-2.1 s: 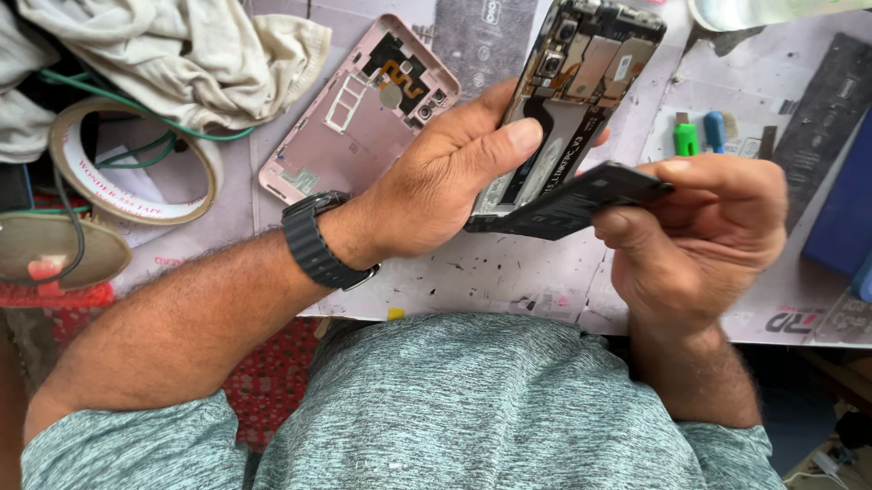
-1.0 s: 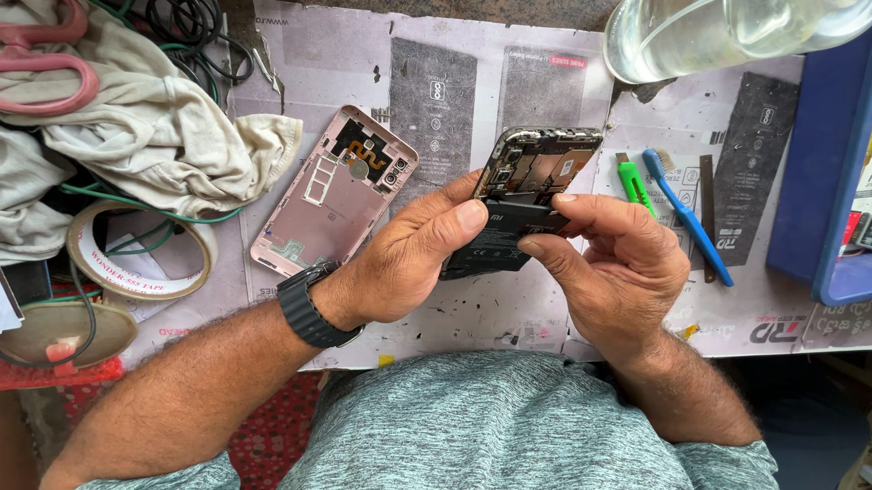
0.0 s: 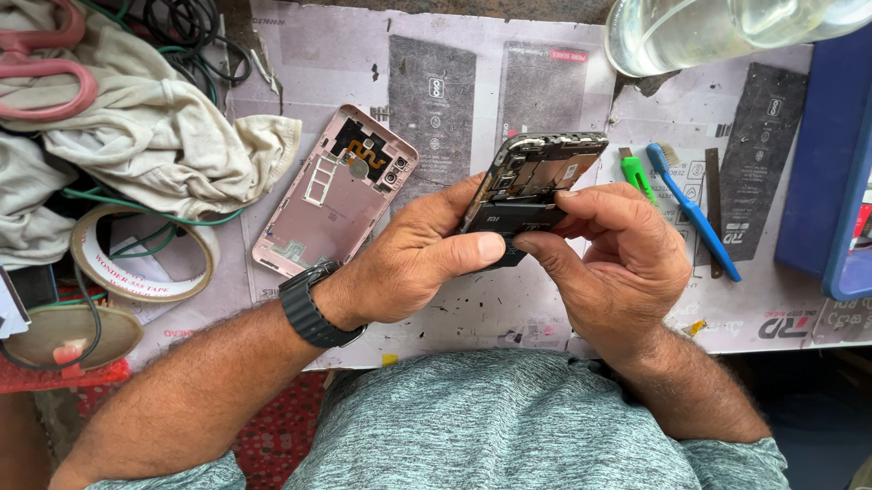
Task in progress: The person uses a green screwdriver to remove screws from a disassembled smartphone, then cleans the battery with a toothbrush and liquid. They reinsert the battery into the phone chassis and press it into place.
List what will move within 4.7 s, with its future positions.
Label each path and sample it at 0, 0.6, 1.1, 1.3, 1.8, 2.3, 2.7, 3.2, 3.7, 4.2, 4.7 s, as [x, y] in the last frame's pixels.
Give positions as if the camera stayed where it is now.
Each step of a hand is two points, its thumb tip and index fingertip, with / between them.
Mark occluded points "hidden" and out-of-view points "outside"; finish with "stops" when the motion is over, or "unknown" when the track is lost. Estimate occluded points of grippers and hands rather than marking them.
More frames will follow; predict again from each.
opened smartphone chassis: [529, 195] [522, 193] [521, 194] [506, 191] [517, 196] [521, 204] [541, 182] [530, 159] [540, 178] [528, 204] [506, 221]
black phone battery: [510, 229] [507, 226] [507, 227] [496, 225] [505, 231] [510, 240] [524, 221] [522, 197] [526, 215] [516, 237] [502, 258]
left hand: [494, 242]/[529, 185] [495, 254]/[522, 189] [494, 253]/[521, 197] [487, 238]/[507, 194] [495, 232]/[515, 176] [506, 220]/[515, 199] [515, 243]/[522, 210] [502, 236]/[483, 203] [511, 256]/[510, 218] [507, 241]/[499, 218] [510, 233]/[513, 189]
right hand: [525, 243]/[564, 200] [524, 241]/[572, 199] [526, 243]/[585, 201] [552, 231]/[577, 182] [549, 226]/[542, 202] [542, 229]/[542, 204] [569, 207]/[567, 190] [532, 243]/[540, 186] [551, 228]/[539, 200] [563, 219]/[544, 190] [540, 229]/[529, 213]

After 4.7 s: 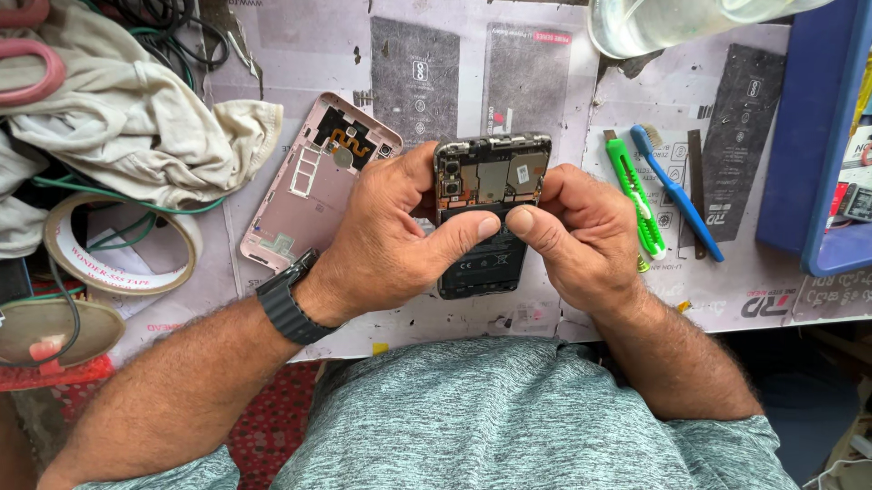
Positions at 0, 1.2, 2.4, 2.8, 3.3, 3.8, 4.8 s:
opened smartphone chassis: [488, 211] [517, 135] [499, 184] [511, 184] [521, 175] [520, 162] [524, 171]
black phone battery: [485, 248] [505, 176] [504, 219] [510, 215] [523, 209] [508, 198] [513, 211]
left hand: [492, 222]/[493, 177] [483, 211]/[469, 188] [494, 199]/[487, 189] [487, 218]/[487, 192] [503, 247]/[486, 188] [501, 237]/[488, 164] [504, 250]/[478, 175]
right hand: [522, 218]/[512, 203] [518, 211]/[520, 161] [511, 207]/[501, 177] [521, 176]/[498, 153] [520, 176]/[516, 152] [531, 181]/[514, 146] [510, 187]/[513, 140]

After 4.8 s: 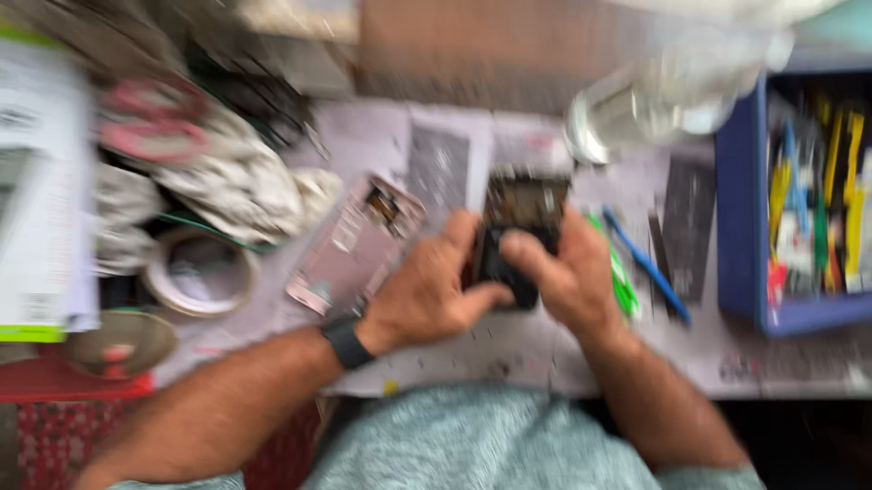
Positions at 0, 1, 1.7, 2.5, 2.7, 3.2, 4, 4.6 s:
opened smartphone chassis: [520, 234] [495, 262] [480, 271] [480, 274] [485, 271] [484, 272] [472, 285] [476, 271]
black phone battery: [512, 264] [492, 288] [486, 303] [484, 307] [487, 306] [484, 309] [474, 310] [480, 304]
left hand: [506, 294]/[486, 236] [482, 277]/[483, 246] [485, 273]/[467, 225] [483, 277]/[475, 224] [484, 275]/[472, 227] [482, 276]/[475, 227] [476, 264]/[465, 216] [478, 256]/[468, 215]
right hand: [510, 245]/[512, 214] [514, 278]/[497, 243] [505, 275]/[485, 250] [505, 286]/[487, 262] [503, 285]/[491, 260] [499, 285]/[488, 260] [535, 277]/[490, 266] [541, 269]/[502, 261]

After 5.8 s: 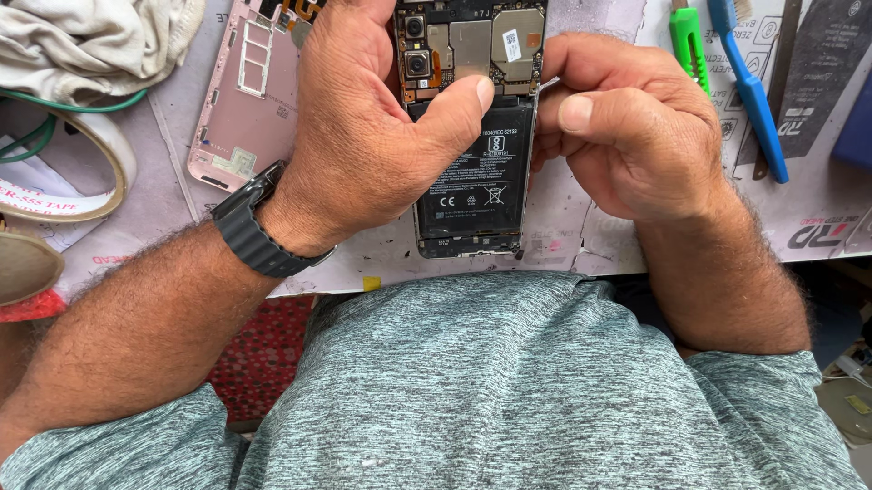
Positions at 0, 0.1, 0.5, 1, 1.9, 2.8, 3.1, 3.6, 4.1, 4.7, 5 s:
opened smartphone chassis: [471, 112] [472, 112] [473, 114] [481, 129] [474, 130] [489, 138] stops
black phone battery: [474, 170] [473, 170] [476, 171] [485, 179] [486, 173] [487, 181] [488, 185] [486, 189] [483, 194] stops
blue toothbrush: [749, 84] [749, 84] [749, 84] [749, 84] [777, 63] [719, 76] stops
left hand: [478, 83]/[451, 17] [474, 88]/[452, 16] [471, 88]/[452, 12] [484, 87]/[458, 8] [484, 110]/[466, 10] [496, 113]/[487, 21] [495, 114]/[487, 23] [495, 120]/[490, 26] [492, 127]/[486, 35] [491, 131]/[481, 42] [490, 133]/[486, 43]
right hand: [586, 107]/[515, 92] [588, 106]/[517, 92] [590, 114]/[518, 93] [574, 118]/[511, 107] [808, 147]/[852, 120] [725, 115]/[745, 97] [560, 133]/[545, 78] [529, 158]/[518, 107] [518, 159]/[510, 116] [522, 145]/[511, 122] [516, 150]/[510, 118]

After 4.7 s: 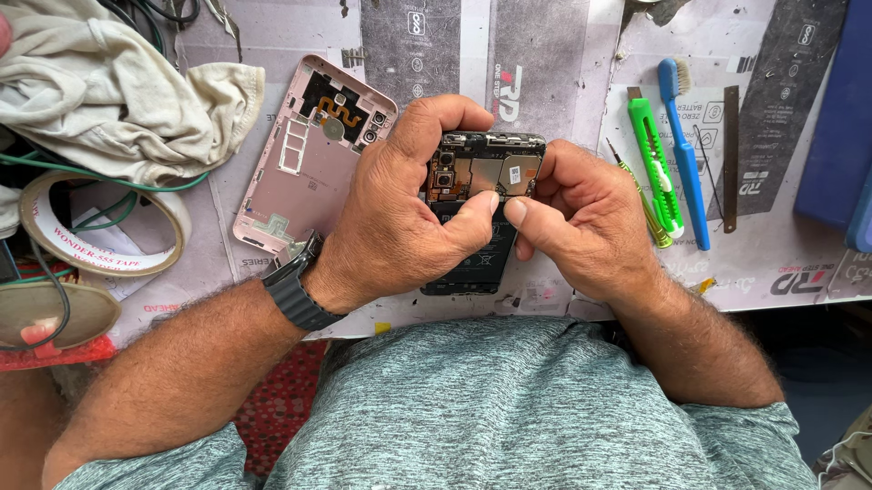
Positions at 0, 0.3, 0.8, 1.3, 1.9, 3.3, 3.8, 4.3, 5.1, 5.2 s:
black phone battery: [478, 255] [478, 256] [475, 264] [453, 217] [485, 255] [462, 221] [456, 226] [458, 225] [498, 252] [498, 251]
left hand: [486, 199]/[476, 129] [486, 200]/[481, 130] [483, 207]/[480, 132] [487, 205]/[482, 141] [488, 210]/[486, 121] [484, 216]/[490, 123] [493, 217]/[491, 119] [492, 218]/[487, 131] [482, 213]/[493, 118] [479, 210]/[484, 120]
right hand: [515, 207]/[505, 186] [510, 211]/[504, 183] [504, 215]/[505, 200] [503, 213]/[506, 205] [517, 217]/[511, 197] [515, 213]/[511, 200] [513, 227]/[503, 202] [510, 229]/[506, 211] [518, 202]/[516, 177] [519, 199]/[516, 177]

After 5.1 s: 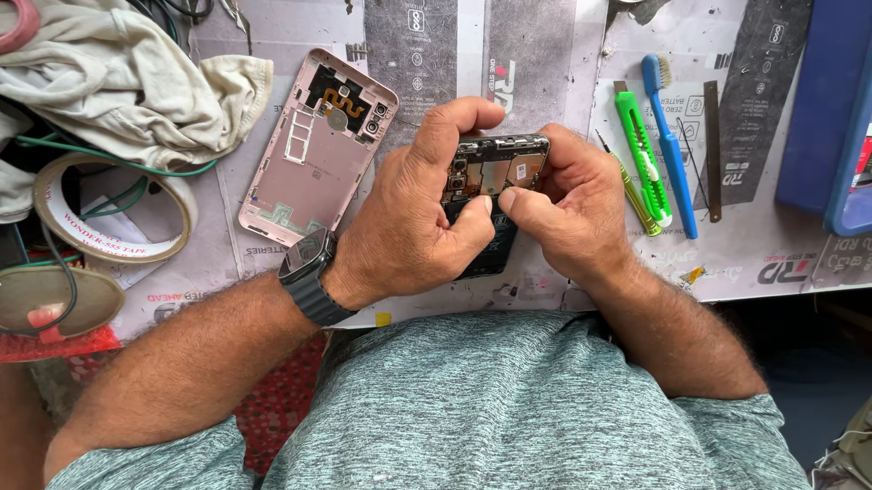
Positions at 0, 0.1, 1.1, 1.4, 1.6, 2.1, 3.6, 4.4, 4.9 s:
opened smartphone chassis: [492, 195] [491, 195] [489, 191] [469, 195] [473, 191] [477, 188] [471, 151] [485, 158] [485, 158]
black phone battery: [495, 241] [494, 241] [491, 231] [472, 245] [454, 207] [457, 205] [473, 177] hidden hidden
left hand: [479, 203]/[488, 111] [475, 200]/[480, 113] [477, 194]/[473, 107] [479, 191]/[460, 100] [487, 192]/[454, 106] [489, 190]/[456, 114] [486, 217]/[479, 64] [500, 242]/[463, 53] [509, 241]/[455, 56]
right hand: [512, 195]/[509, 171] [513, 192]/[510, 173] [520, 193]/[511, 160] [506, 208]/[498, 175] [503, 202]/[499, 172] [506, 196]/[506, 177] [509, 166]/[542, 114] [494, 202]/[506, 175] [500, 203]/[508, 180]

